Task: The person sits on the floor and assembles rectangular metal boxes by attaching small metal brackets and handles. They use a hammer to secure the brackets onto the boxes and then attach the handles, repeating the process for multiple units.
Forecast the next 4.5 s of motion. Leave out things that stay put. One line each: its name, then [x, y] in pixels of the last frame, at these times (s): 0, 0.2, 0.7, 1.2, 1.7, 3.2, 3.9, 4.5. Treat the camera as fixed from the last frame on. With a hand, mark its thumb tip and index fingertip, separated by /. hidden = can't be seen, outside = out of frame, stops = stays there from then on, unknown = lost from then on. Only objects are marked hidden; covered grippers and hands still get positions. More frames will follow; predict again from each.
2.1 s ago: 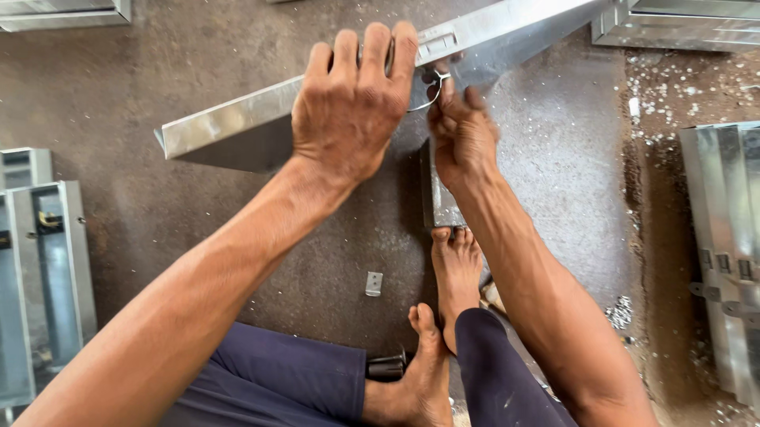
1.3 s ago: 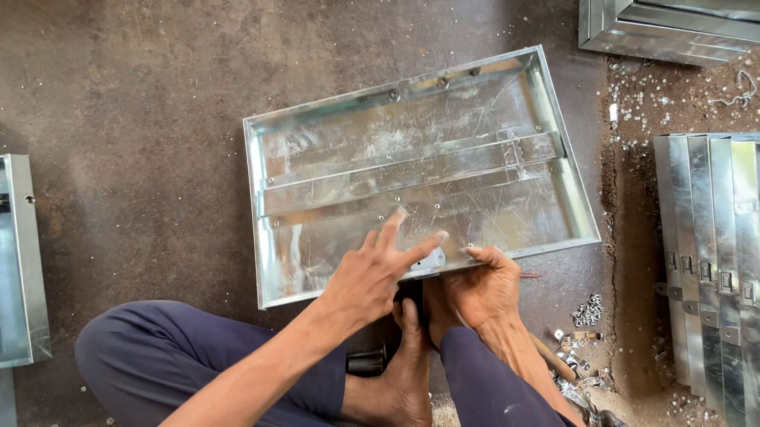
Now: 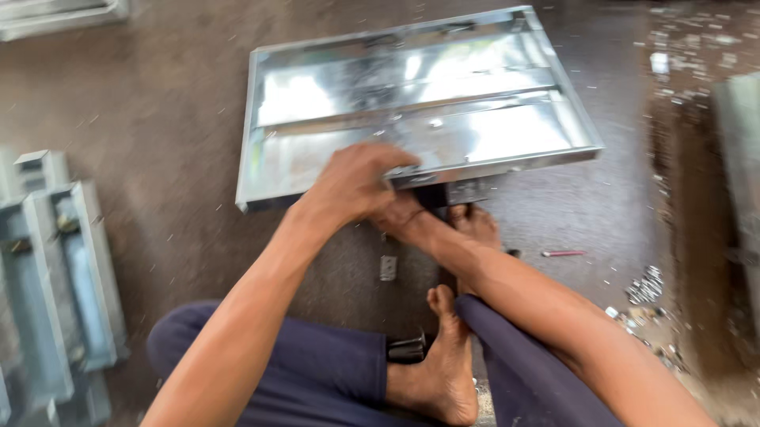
rectangular sheet-metal box tray: [410, 104] [407, 108] [385, 108] [385, 108] [385, 108] [428, 137] [421, 141] [417, 136]
wooden-handled hammer: [590, 297] [590, 297] [590, 297] [590, 297] [590, 297] [590, 297] [558, 295] [637, 265]
curved metal handle: hidden hidden [414, 234] [521, 262] [489, 261] hidden hidden hidden
left hand: [393, 183]/[420, 153] [377, 180]/[370, 172] [414, 246]/[412, 223] [508, 282]/[513, 264] [452, 198]/[441, 164] [419, 224]/[435, 198] [409, 239]/[471, 206] [406, 228]/[466, 202]
right hand: [362, 197]/[363, 190] [386, 227]/[372, 221] [658, 282]/[658, 273] [570, 267]/[571, 258] [525, 249]/[520, 236] [545, 149]/[502, 139] [577, 327]/[605, 304] [623, 257]/[606, 252]

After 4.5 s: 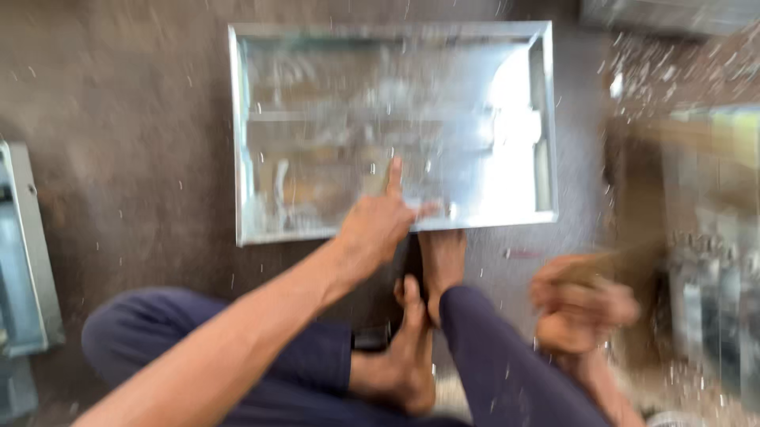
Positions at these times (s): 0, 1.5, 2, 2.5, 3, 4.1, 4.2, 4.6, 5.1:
rectangular sheet-metal box tray: [392, 130] [345, 32] [405, 48] [399, 55] [431, 162] [467, 145] [477, 141] stops
wooden-handled hammer: [588, 270] [518, 328] hidden hidden hidden [517, 324] [525, 332] [491, 228] [580, 281]
curved metal handle: hidden [400, 47] [426, 75] [431, 84] hidden hidden hidden hidden hidden
left hand: [377, 221]/[437, 200] [349, 17]/outside [376, 62]/[396, 1] [388, 76]/[426, 8] [431, 263]/[479, 205] [430, 231]/[472, 195] [426, 224]/[473, 190] [423, 222]/[472, 194] [423, 227]/[469, 196]
right hand: [576, 262]/[560, 256] [587, 265]/[591, 262] [396, 109]/[413, 88] [389, 100]/[398, 86] [490, 218]/[465, 200] [521, 347]/[551, 342] [533, 367]/[554, 357] [501, 286]/[494, 297] [561, 276]/[545, 269]

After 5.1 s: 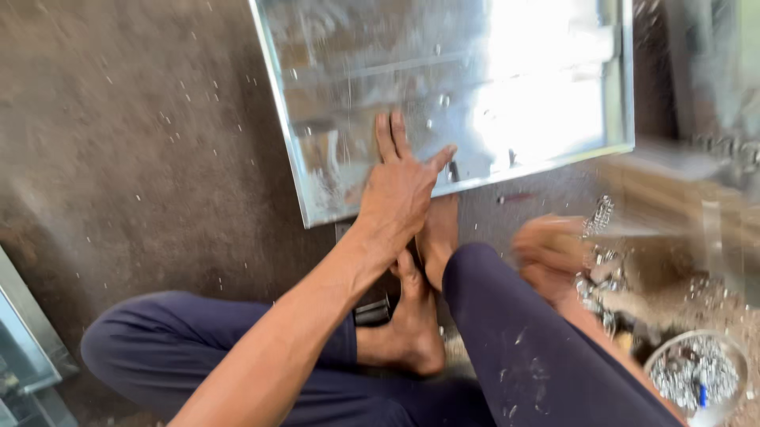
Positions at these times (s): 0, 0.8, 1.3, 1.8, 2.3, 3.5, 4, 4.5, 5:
rectangular sheet-metal box tray: [449, 77] [407, 62] [333, 49] stops
wooden-handled hammer: [582, 219] [533, 284] [542, 296] stops
small metal bracket with holes: [347, 238] [347, 238] [347, 238] [347, 238] [347, 238] [426, 210] [433, 209] [430, 208] [441, 208]
left hand: [406, 184]/[451, 139] [355, 151]/[390, 120] [357, 244]/[343, 214] [346, 253]/[353, 226] [334, 260]/[365, 240] [421, 214]/[422, 191] [437, 227]/[429, 196] [434, 223]/[430, 200] [432, 227]/[433, 202]
right hand: [562, 215]/[544, 208] [567, 313]/[580, 302] [597, 216]/[603, 213] [586, 224]/[591, 216] [578, 252]/[573, 237] [469, 224]/[466, 213] [445, 220]/[447, 208] [451, 216]/[450, 205] [446, 220]/[442, 198]

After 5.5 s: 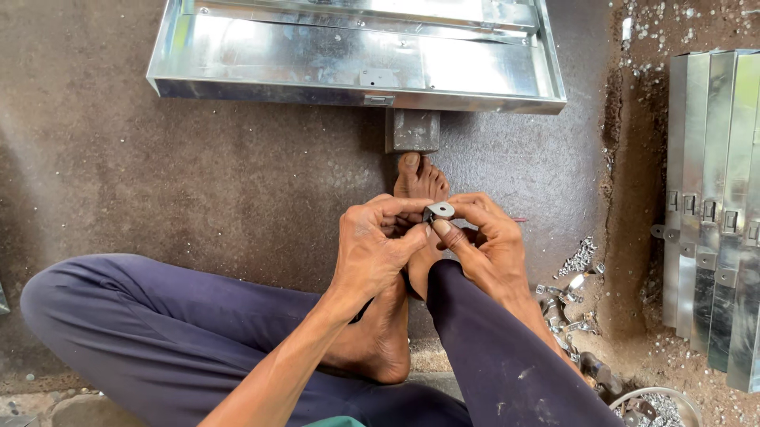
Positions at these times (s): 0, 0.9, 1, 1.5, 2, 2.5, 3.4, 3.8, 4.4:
small metal bracket with holes: [438, 212] [441, 215] [434, 218] [419, 140] [418, 146] [423, 150] [421, 149] [421, 150] [416, 152]
left hand: [425, 228]/[430, 202] [429, 235]/[435, 207] [426, 241]/[427, 211] [402, 158]/[415, 142] [408, 163]/[416, 134] [413, 167]/[421, 134] [415, 167]/[422, 135] [415, 169]/[419, 135] [409, 165]/[414, 138]
right hand: [436, 227]/[434, 211] [443, 228]/[435, 219] [444, 230]/[432, 224] [474, 205]/[471, 195] [456, 164]/[456, 146] [451, 153]/[454, 142] [451, 182]/[454, 170] [450, 184]/[453, 172] [446, 165]/[443, 153]

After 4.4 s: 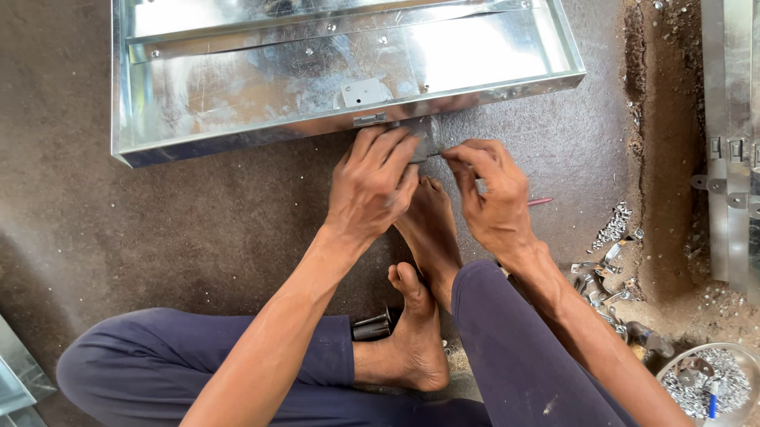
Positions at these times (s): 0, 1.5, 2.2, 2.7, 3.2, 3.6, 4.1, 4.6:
rectangular sheet-metal box tray: [338, 42] [338, 42] [338, 42] [338, 42] [320, 12] [308, 32] [317, 33] [323, 35]
wooden-handled hammer: hidden [503, 217] [522, 212] [536, 256] [536, 256] [536, 256] [543, 257] [496, 167]
left hand: [413, 165]/[414, 136] [418, 164]/[417, 135] [414, 166]/[414, 122] [94, 60]/[53, 55] [210, 131]/[188, 122] [220, 147]/[186, 131] [226, 142]/[179, 136] [221, 140]/[183, 140]
right hand: [455, 161]/[450, 149] [532, 284]/[529, 260] [548, 272]/[546, 252] [568, 213]/[579, 188] [543, 105]/[539, 83] [526, 117]/[521, 100] [471, 222]/[478, 204] [514, 236]/[503, 230]

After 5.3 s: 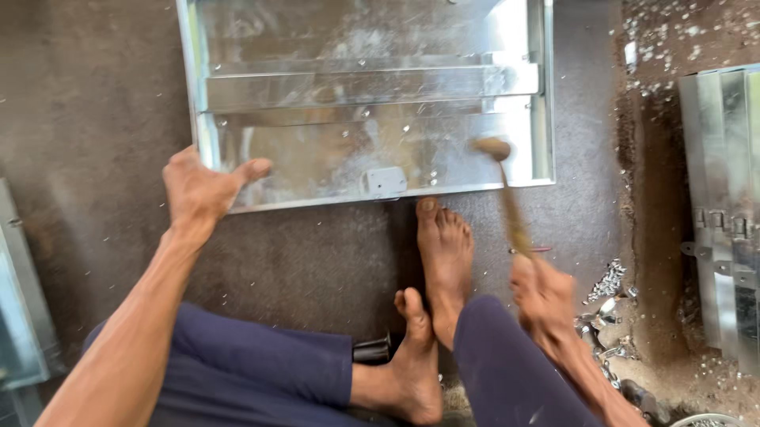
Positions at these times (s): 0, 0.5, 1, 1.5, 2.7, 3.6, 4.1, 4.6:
rectangular sheet-metal box tray: [373, 89] [373, 91] [367, 78] [385, 104] hidden hidden hidden hidden
wooden-handled hammer: [511, 208] [478, 227] [552, 262] [566, 286] stops
left hand: [268, 164]/[229, 153] [267, 168]/[226, 173] [271, 169]/[235, 171] [256, 145]/[240, 167] [366, 261]/[364, 246] [351, 272]/[347, 267] [445, 229]/[438, 224] [418, 237]/[417, 235]
right hand: [522, 250]/[513, 244] [495, 250]/[498, 258] [557, 306]/[562, 310] [450, 219]/[435, 203] [443, 249]/[443, 207] outside outside outside

